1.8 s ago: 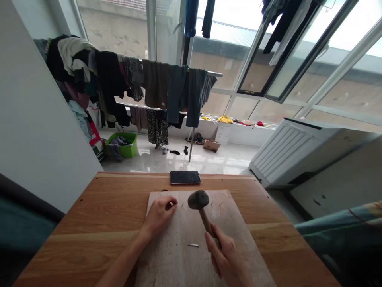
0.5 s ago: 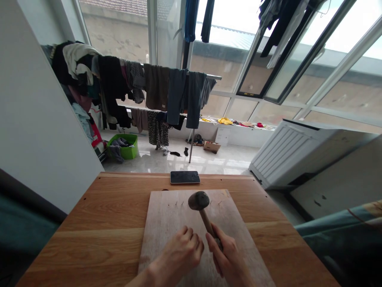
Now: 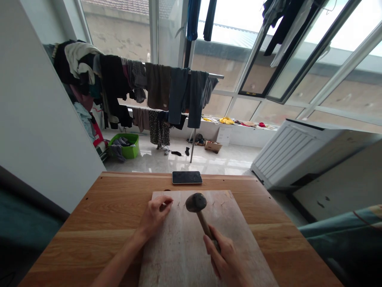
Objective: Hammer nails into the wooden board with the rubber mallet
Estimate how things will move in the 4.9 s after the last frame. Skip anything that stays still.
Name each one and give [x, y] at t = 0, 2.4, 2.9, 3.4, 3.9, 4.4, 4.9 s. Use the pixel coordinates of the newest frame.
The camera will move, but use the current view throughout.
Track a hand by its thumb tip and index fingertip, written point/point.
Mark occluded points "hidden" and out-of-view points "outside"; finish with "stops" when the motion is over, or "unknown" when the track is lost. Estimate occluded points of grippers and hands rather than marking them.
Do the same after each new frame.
black rubber mallet: [201, 216] [235, 249] stops
pale wooden board: [198, 241] [256, 244] [257, 243] [212, 233] [206, 236] stops
silver nail: [167, 204] [215, 198] [215, 198] [215, 198] [176, 202] hidden hidden
left hand: [171, 203]/[173, 203] [215, 258]/[223, 243] [211, 253]/[215, 241] [163, 231]/[164, 222] [181, 202]/[182, 199] [188, 203]/[192, 201] [199, 202]/[202, 199]
right hand: [205, 234]/[199, 229] [323, 272]/[310, 255] unknown

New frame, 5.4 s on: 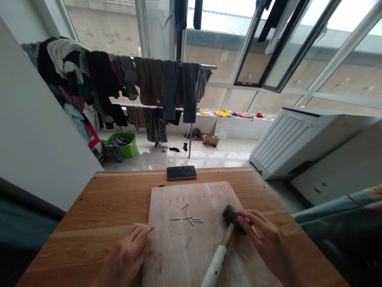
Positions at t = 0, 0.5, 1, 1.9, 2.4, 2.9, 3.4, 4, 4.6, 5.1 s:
black rubber mallet: [227, 238] [227, 238] [227, 238] [227, 238] [238, 241] [243, 231] [245, 230] [246, 230] [247, 212] [245, 212]
pale wooden board: [197, 235] [197, 239] [112, 253] [195, 243] [200, 232] stops
left hand: [151, 241]/[157, 229] [148, 284]/[151, 257] [45, 279]/[52, 256] [161, 254]/[162, 227] [222, 243]/[229, 225] [213, 221]/[215, 218] [219, 192]/[221, 186] [222, 197]/[226, 196] [221, 198]/[226, 193] [219, 199]/[226, 190]
right hand: [240, 219]/[234, 215] [261, 236]/[255, 223] [184, 261]/[180, 239] [248, 252]/[249, 245] [228, 258]/[224, 257] [248, 251]/[244, 234] [247, 249]/[243, 233] [247, 250]/[241, 233] [247, 225]/[240, 220] unknown

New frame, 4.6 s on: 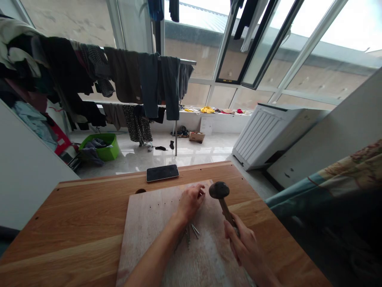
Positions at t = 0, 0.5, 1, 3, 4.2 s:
left hand: [203, 196]/[207, 190] [200, 197]/[208, 187] [202, 199]/[205, 191] [195, 197]/[199, 194] [194, 217]/[198, 217]

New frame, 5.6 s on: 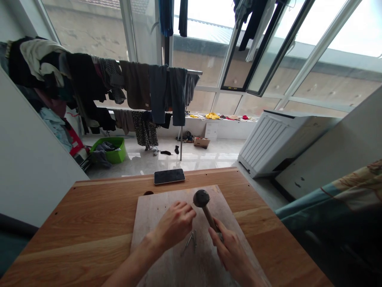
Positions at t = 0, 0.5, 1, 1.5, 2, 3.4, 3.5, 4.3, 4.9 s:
black rubber mallet: [207, 214] [210, 214] [213, 214] [206, 213] [205, 212] [212, 214] [212, 214] [195, 213] [201, 212]
silver nail: hidden hidden hidden hidden hidden [194, 229] [182, 207] [177, 202] [179, 205]
silver nail: hidden hidden [194, 243] [194, 243] [194, 243] [194, 243] [194, 243] [194, 243] [180, 221]
left hand: [191, 220]/[194, 222] [200, 250]/[197, 254] [185, 203]/[189, 202] [184, 204]/[189, 202] [185, 204]/[188, 205] [191, 229]/[195, 233] [183, 211]/[188, 212] [178, 205]/[181, 200] [202, 246]/[202, 246]

